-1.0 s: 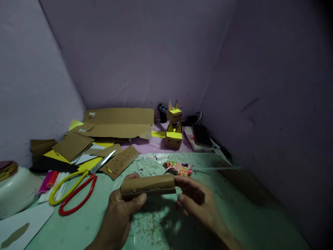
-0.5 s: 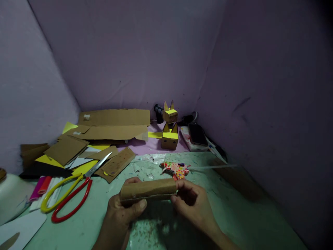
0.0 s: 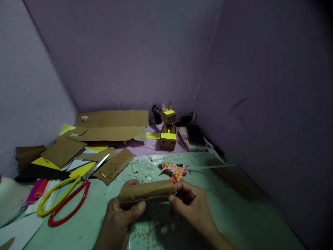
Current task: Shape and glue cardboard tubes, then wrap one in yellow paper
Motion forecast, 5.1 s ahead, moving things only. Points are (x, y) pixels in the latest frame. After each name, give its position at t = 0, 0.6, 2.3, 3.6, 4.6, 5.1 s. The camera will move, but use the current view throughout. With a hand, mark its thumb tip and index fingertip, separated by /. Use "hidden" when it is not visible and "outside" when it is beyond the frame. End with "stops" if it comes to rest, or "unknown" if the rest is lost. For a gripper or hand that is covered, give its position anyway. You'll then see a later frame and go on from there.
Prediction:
brown cardboard tube: (147, 192) (148, 192) (156, 186) (176, 200) (152, 217) (160, 196)
left hand: (145, 199)/(140, 184) (145, 198)/(140, 184) (143, 193)/(143, 189) (130, 187)/(134, 185) (143, 202)/(147, 197) (154, 223)/(156, 187)
right hand: (170, 196)/(171, 197) (168, 195)/(170, 196) (161, 190)/(161, 192) (176, 178)/(162, 182) (144, 248)/(139, 209) (169, 198)/(159, 181)

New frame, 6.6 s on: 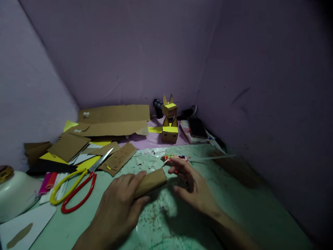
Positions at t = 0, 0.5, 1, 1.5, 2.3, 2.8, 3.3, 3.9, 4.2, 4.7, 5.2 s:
brown cardboard tube: (145, 185) (162, 210) (176, 230) (177, 231) (147, 239) (135, 186) (152, 182) (156, 194) (151, 193) (148, 199) (148, 197)
left hand: (145, 196)/(148, 175) (154, 220)/(168, 197) (168, 243)/(182, 218) (166, 243)/(182, 220) outside/(154, 233) (134, 176)/(140, 176) (146, 177)/(155, 178) (155, 197)/(162, 181) (151, 186)/(160, 186) (152, 198)/(161, 189) (144, 184)/(152, 181)
right hand: (174, 189)/(170, 162) (183, 178)/(181, 167) (189, 245)/(182, 223) outside/(185, 229) (209, 240)/(186, 220) (201, 194)/(194, 197) (162, 175)/(159, 155) (164, 186)/(154, 160) (167, 181)/(163, 160) (164, 198)/(157, 167) (164, 195)/(165, 172)

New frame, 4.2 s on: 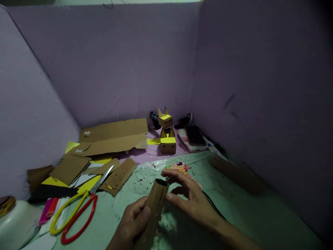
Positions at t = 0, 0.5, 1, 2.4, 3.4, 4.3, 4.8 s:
brown cardboard tube: (152, 212) (149, 220) (149, 217) (149, 196) (145, 195) (147, 197) (147, 196)
left hand: (151, 205)/(162, 204) (152, 218)/(162, 207) (143, 203)/(153, 198) (147, 205)/(142, 191) (143, 201)/(138, 189) (145, 205)/(138, 191) (145, 206)/(138, 191)
right hand: (167, 198)/(162, 175) (166, 217)/(157, 183) (165, 214)/(165, 187) (160, 204)/(166, 179) (164, 197)/(170, 172) (168, 197)/(172, 177) (168, 197)/(173, 178)

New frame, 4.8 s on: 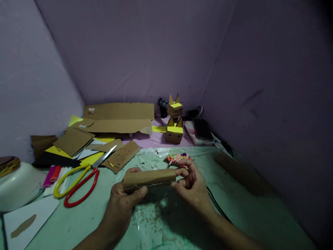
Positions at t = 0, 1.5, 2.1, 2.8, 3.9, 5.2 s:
brown cardboard tube: (150, 178) (158, 180) (152, 177) (153, 204) hidden (137, 189)
brown cardboard tube: (240, 174) (240, 174) (240, 174) (240, 174) (238, 169) (157, 184)
left hand: (148, 187)/(140, 172) (156, 189)/(151, 179) (148, 183)/(146, 177) (148, 191)/(145, 186) unknown
right hand: (171, 183)/(178, 166) (165, 183)/(170, 162) (181, 165)/(182, 157) (155, 206)/(145, 198) (232, 169)/(234, 170) (152, 199)/(150, 191)

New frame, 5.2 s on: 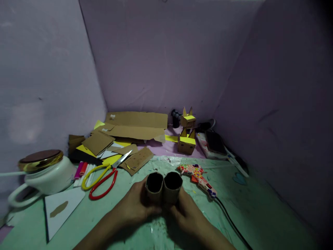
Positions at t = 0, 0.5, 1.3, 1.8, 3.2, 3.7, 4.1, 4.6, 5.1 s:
brown cardboard tube: (155, 190) (155, 191) (156, 185) (167, 196) (162, 184) (165, 185) (165, 185) (156, 194) (156, 193)
brown cardboard tube: (172, 190) (172, 189) (172, 187) (180, 178) (179, 183) (181, 184) (181, 185) (173, 190) (172, 189)
left hand: (165, 213)/(161, 202) (162, 216)/(162, 202) (160, 208)/(162, 194) (152, 186)/(160, 173) (165, 203)/(164, 190) (168, 204)/(166, 192) (167, 203)/(166, 191) (163, 213)/(161, 208) (162, 212)/(161, 207)
right hand: (166, 203)/(164, 195) (167, 201)/(164, 193) (166, 203)/(163, 189) (174, 194)/(171, 177) (168, 201)/(169, 185) (173, 203)/(171, 193) (173, 203)/(172, 192) (164, 210)/(161, 196) (164, 210)/(160, 199)

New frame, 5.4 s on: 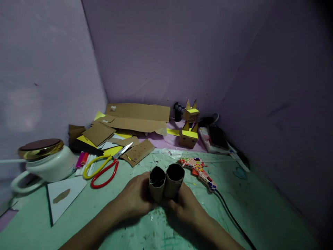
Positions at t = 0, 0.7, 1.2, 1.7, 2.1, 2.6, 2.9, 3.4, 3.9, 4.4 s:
brown cardboard tube: (157, 184) (156, 184) (159, 177) (159, 176) (159, 175) (157, 174) (156, 172) (149, 154) (163, 146) (163, 146)
left hand: (160, 202)/(161, 195) (159, 204)/(163, 196) (168, 183)/(169, 190) (168, 181)/(167, 189) (168, 182)/(167, 188) (166, 180)/(162, 185) (166, 181)/(163, 178) (152, 160)/(141, 148) (160, 175)/(155, 176) (155, 172)/(149, 162)
right hand: (164, 199)/(161, 189) (164, 201)/(161, 186) (172, 173)/(159, 180) (173, 172)/(161, 184) (175, 169)/(161, 181) (179, 173)/(165, 177) (179, 179)/(171, 173) (176, 196)/(169, 178) (171, 190)/(171, 170) (181, 184)/(180, 170)

